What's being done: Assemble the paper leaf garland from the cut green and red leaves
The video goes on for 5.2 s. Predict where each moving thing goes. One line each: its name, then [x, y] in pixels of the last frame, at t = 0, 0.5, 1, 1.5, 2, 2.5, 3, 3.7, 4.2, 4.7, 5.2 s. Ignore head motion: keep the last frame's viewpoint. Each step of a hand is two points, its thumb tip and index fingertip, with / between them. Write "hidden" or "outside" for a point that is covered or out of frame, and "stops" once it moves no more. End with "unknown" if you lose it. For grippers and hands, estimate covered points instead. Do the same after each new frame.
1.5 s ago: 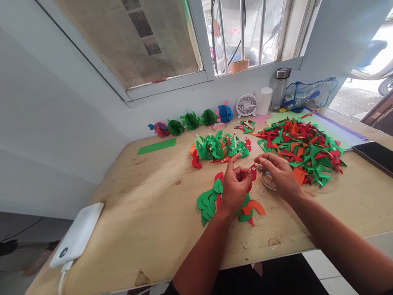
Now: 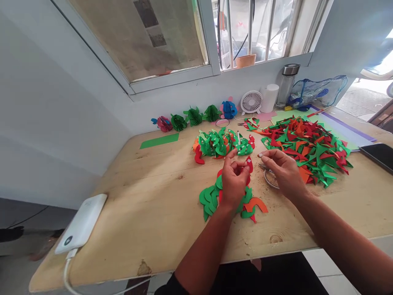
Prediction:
red curved paper leaf: [249, 166] [249, 168] [252, 167] [255, 165] [252, 161] [253, 164] [252, 166] [251, 165] [251, 163] [254, 165] [257, 171]
left hand: [252, 165]/[237, 150] [252, 167]/[240, 150] [253, 167]/[241, 151] [258, 170]/[247, 156] [251, 168]/[240, 154] [251, 170]/[243, 154] [253, 172]/[244, 154] [253, 169]/[241, 153] [252, 168]/[240, 153] [250, 161]/[249, 158] [261, 170]/[257, 174]
right hand: [262, 158]/[262, 159] [256, 164]/[257, 152] [256, 163]/[258, 151] [261, 158]/[263, 147] [255, 166]/[256, 172] [256, 170]/[260, 176] [258, 171]/[259, 175] [256, 168]/[258, 176] [260, 158]/[259, 158] [261, 160]/[260, 164] [262, 158]/[262, 166]

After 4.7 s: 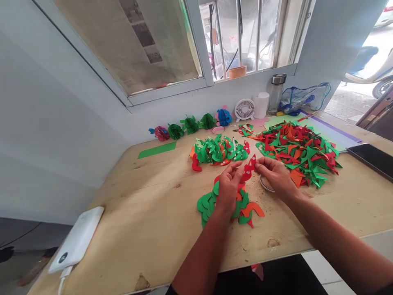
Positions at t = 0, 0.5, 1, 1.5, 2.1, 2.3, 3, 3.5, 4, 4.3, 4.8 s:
red curved paper leaf: [248, 170] [251, 175] [235, 158] [222, 152] stops
green curved paper leaf: hidden hidden hidden hidden hidden [214, 192] [213, 183] [240, 188] [240, 167] [242, 173] [242, 176]
left hand: [243, 166]/[243, 163] [255, 175]/[252, 179] [239, 161]/[237, 161] [216, 159]/[217, 156] [219, 186]/[216, 192] [219, 188]/[214, 193] [215, 176]/[212, 181] [246, 180]/[241, 184] [240, 175]/[235, 175] [235, 169]/[231, 169] [245, 176]/[241, 177]
right hand: [254, 165]/[254, 169] [254, 163]/[255, 170] [258, 160]/[254, 161] [256, 164]/[251, 163] [255, 165]/[252, 163] [254, 166]/[251, 164] [251, 169]/[247, 169] [244, 181]/[246, 187] [250, 169]/[252, 174] [243, 186]/[248, 191] [244, 182]/[248, 187]

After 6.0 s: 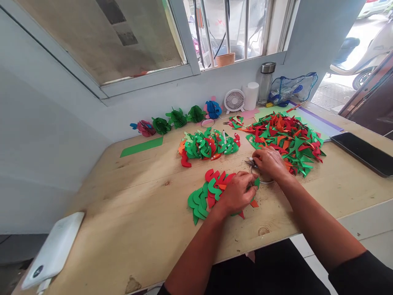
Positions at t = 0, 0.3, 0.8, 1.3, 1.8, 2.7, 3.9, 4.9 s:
green curved paper leaf: [257, 184] [256, 183] [256, 183] [256, 182] [256, 183] [241, 173] stops
left hand: [257, 189]/[258, 190] [256, 188]/[260, 187] [256, 188]/[259, 186] [256, 188]/[259, 188] [255, 188]/[258, 187] [245, 173]/[242, 172] [246, 172]/[243, 170] [243, 172]/[243, 177]
right hand: [255, 158]/[254, 159] [254, 158]/[254, 160] [255, 159]/[255, 161] [256, 158]/[255, 158] [257, 157]/[255, 159] [244, 158]/[246, 160] [240, 164]/[243, 165] [239, 165]/[240, 167]

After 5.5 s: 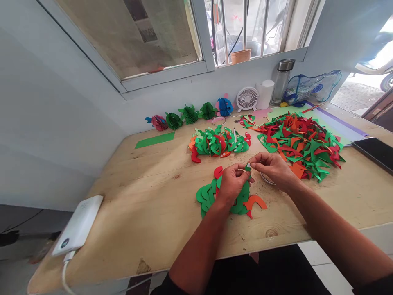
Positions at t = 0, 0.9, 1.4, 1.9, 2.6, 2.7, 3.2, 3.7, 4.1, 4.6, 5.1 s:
right hand: [250, 166]/[250, 167] [250, 166]/[251, 168] [250, 167]/[250, 169] [250, 167]/[250, 169] [249, 167]/[249, 169] [250, 166]/[249, 168] [255, 156]/[257, 159] [250, 164]/[247, 160] [252, 165]/[248, 159] [252, 165]/[247, 158] [253, 162]/[250, 155]

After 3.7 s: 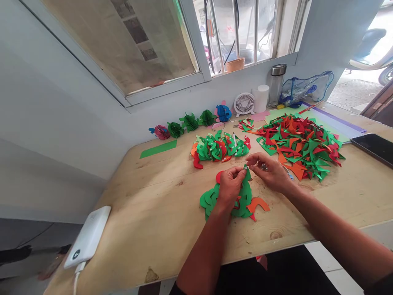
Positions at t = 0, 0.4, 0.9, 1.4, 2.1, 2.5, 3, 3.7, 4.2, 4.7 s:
right hand: [250, 167]/[247, 163] [251, 167]/[247, 162] [251, 167]/[247, 161] [252, 164]/[249, 158] [250, 169]/[243, 163] [248, 170]/[242, 164] [247, 170]/[242, 165] [246, 173]/[240, 168] stops

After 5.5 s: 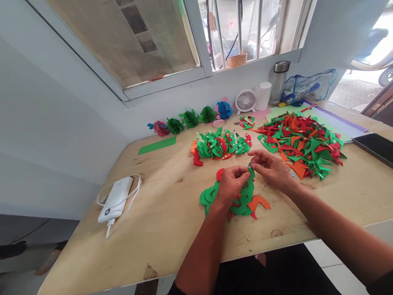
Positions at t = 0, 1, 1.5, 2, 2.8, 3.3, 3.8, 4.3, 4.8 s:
green curved paper leaf: [251, 174] [249, 169] [245, 168] stops
left hand: [252, 173]/[252, 174] [248, 169]/[246, 173] [246, 169]/[245, 172] [241, 167]/[242, 169] [244, 167]/[245, 169] [243, 168]/[246, 170] [247, 168]/[248, 169] [248, 171]/[248, 170] [245, 170]/[246, 169]
right hand: [251, 165]/[247, 156] [251, 162]/[250, 152] [255, 159]/[252, 151] [251, 170]/[243, 170] [248, 168]/[249, 171] [248, 168]/[249, 172] [249, 168]/[249, 171] [249, 168]/[249, 172] [252, 163]/[247, 164]

